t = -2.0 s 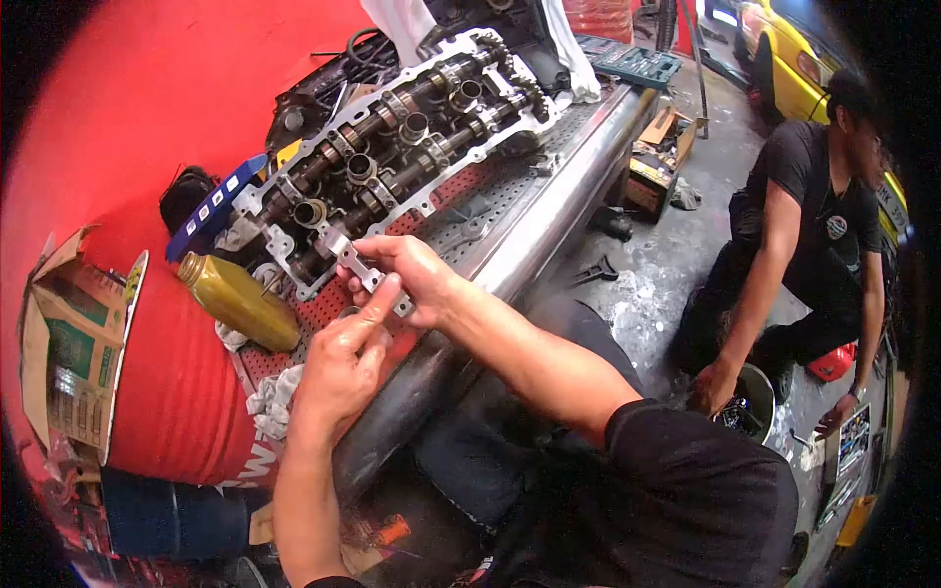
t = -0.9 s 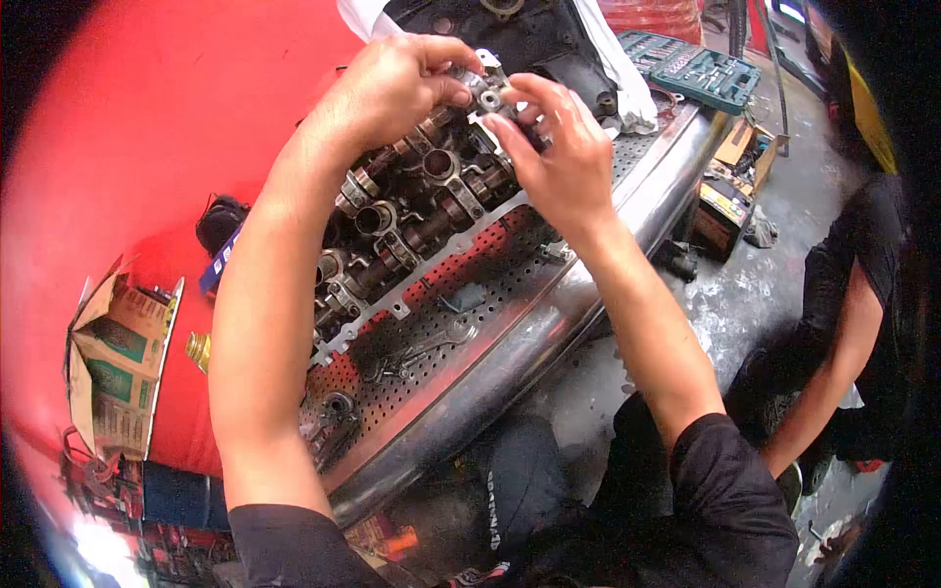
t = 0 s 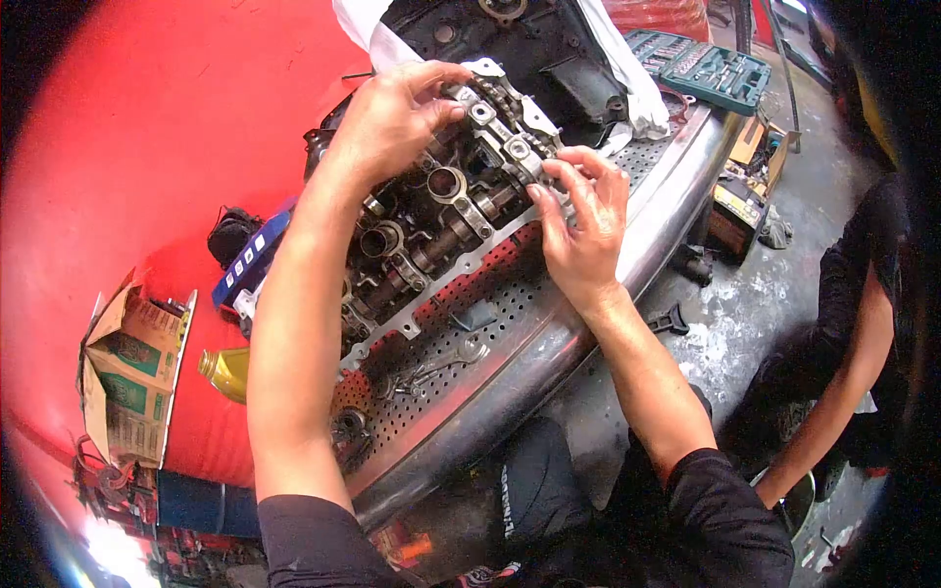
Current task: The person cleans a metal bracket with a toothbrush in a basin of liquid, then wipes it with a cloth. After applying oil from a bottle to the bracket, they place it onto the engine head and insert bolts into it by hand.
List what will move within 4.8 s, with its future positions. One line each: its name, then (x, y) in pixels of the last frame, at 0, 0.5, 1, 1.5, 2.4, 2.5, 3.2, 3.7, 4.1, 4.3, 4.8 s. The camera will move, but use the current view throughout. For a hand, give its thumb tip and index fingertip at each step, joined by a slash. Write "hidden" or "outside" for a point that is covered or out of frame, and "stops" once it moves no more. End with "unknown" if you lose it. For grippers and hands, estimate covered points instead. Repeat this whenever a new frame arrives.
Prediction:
silver metal camshaft bracket: (501, 134) (479, 139) (504, 145) (496, 138) (497, 136) (497, 129) (503, 141) stops
dark steel bolt: hidden hidden hidden hidden hidden hidden hidden hidden (377, 399) (374, 397) (361, 234)
left hand: (457, 114)/(460, 79) (494, 197)/(452, 201) (551, 183)/(520, 197) (550, 179)/(519, 185) (545, 220)/(528, 206) (551, 258)/(530, 236) (372, 408)/(365, 392) (384, 404)/(375, 378) (368, 404)/(362, 376) (366, 404)/(355, 372) (353, 249)/(319, 183)
right hand: (542, 190)/(553, 167) (480, 64)/(456, 58) (462, 107)/(444, 98) (471, 109)/(458, 95) (486, 141)/(505, 131) (488, 140)/(512, 129) (425, 376)/(408, 368) (417, 403)/(399, 390) (431, 392)/(414, 382) (431, 389)/(409, 378) (491, 336)/(488, 319)

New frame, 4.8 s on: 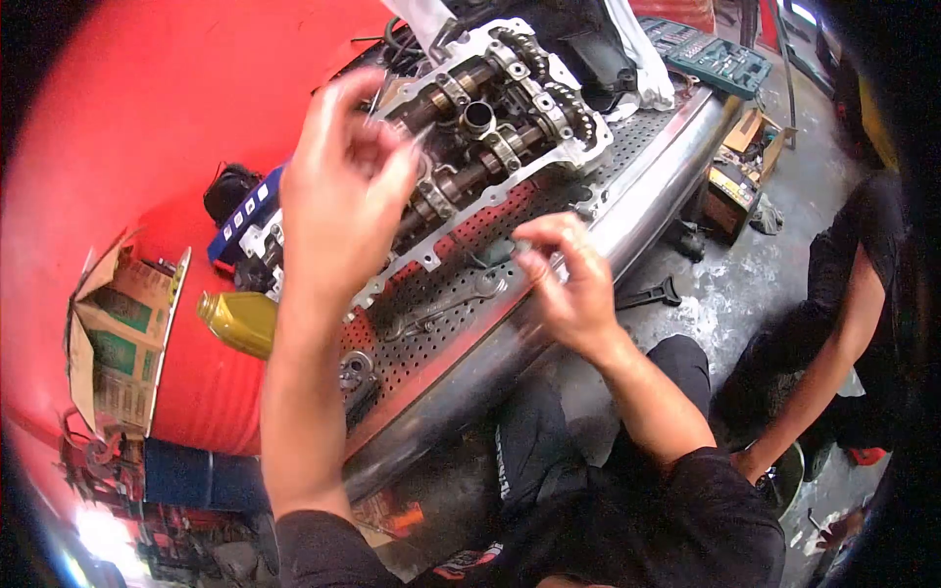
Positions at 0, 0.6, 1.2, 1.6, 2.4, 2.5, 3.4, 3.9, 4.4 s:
dark steel bolt: (523, 245) (626, 173) (624, 169) (581, 122) hidden hidden hidden hidden hidden
left hand: (408, 150)/(381, 87) (492, 24)/outside (507, 20)/outside (492, 35)/(480, 27) (499, 41)/(490, 28) (477, 33)/(465, 5) (406, 361)/(386, 333) (397, 370)/(378, 345) (398, 345)/(399, 321)
right hand: (523, 256)/(522, 237) (617, 182)/(630, 163) (614, 180)/(626, 162) (583, 135)/(590, 121) (577, 141)/(583, 143) (572, 136)/(582, 141) (563, 132)/(580, 135) (557, 128)/(579, 132) (561, 134)/(575, 128)

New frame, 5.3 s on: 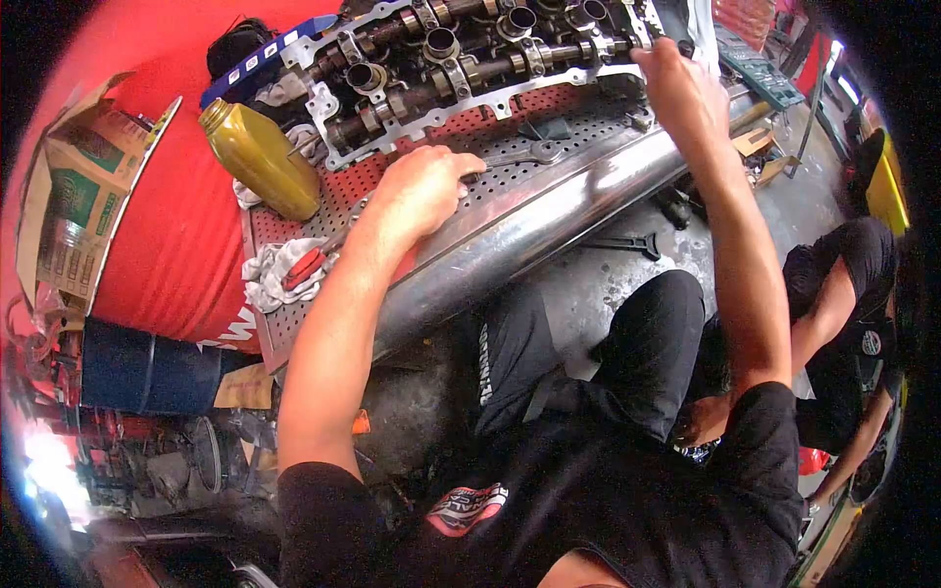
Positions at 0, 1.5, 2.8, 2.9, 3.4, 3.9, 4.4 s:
dark steel bolt: (469, 178) (428, 178) (444, 184) (444, 184) (449, 186) (284, 237) (366, 207)
dark steel bolt: hidden (439, 170) (451, 176) (452, 176) (457, 177) (629, 102) (635, 138)
left hand: (457, 188)/(474, 164) (424, 175)/(420, 157) (438, 173)/(437, 160) (439, 172)/(438, 159) (446, 172)/(445, 159) (258, 237)/(254, 224) (348, 209)/(337, 197)
right hand: (634, 62)/(645, 62) (446, 175)/(432, 152) (459, 177)/(448, 158) (460, 178)/(449, 160) (462, 181)/(452, 164) (639, 110)/(626, 90) (641, 147)/(636, 130)

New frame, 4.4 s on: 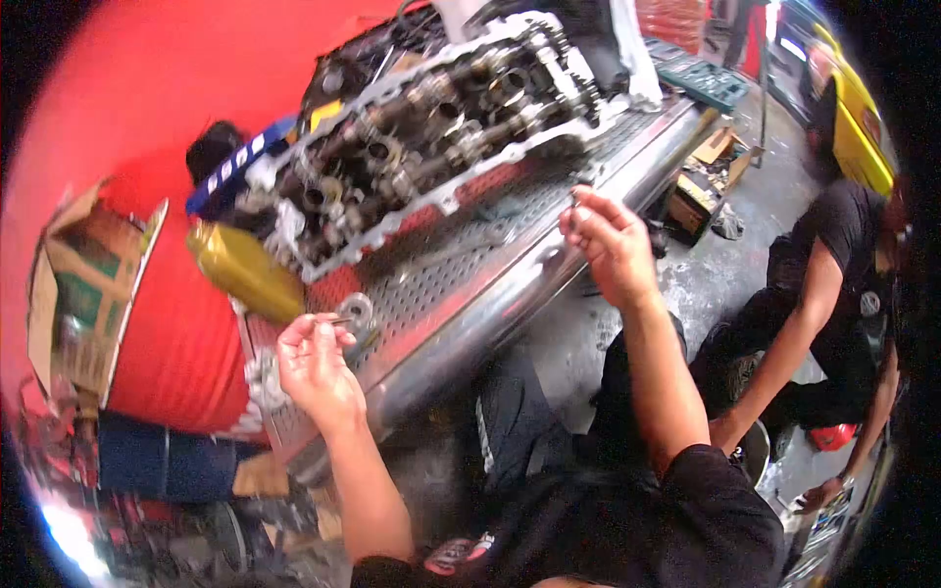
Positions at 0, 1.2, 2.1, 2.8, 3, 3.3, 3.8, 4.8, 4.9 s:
dark steel bolt: (338, 320) (553, 158) hidden hidden hidden hidden hidden (587, 145) (588, 145)
dark steel bolt: (573, 204) (594, 201) (597, 200) (601, 201) (601, 199) (606, 163) (593, 146) stops
left hand: (323, 324)/(313, 315) (548, 162)/(552, 149) (564, 50)/(560, 47) (564, 56)/(557, 48) (563, 53)/(557, 46) (577, 50)/(561, 43) (585, 78)/(584, 65) (590, 135)/(592, 126) (591, 135)/(593, 126)
right hand: (579, 213)/(574, 194) (600, 208)/(591, 188) (600, 209)/(593, 199) (602, 210)/(595, 200) (603, 207)/(595, 195) (613, 169)/(600, 151) (606, 140)/(588, 127) stops

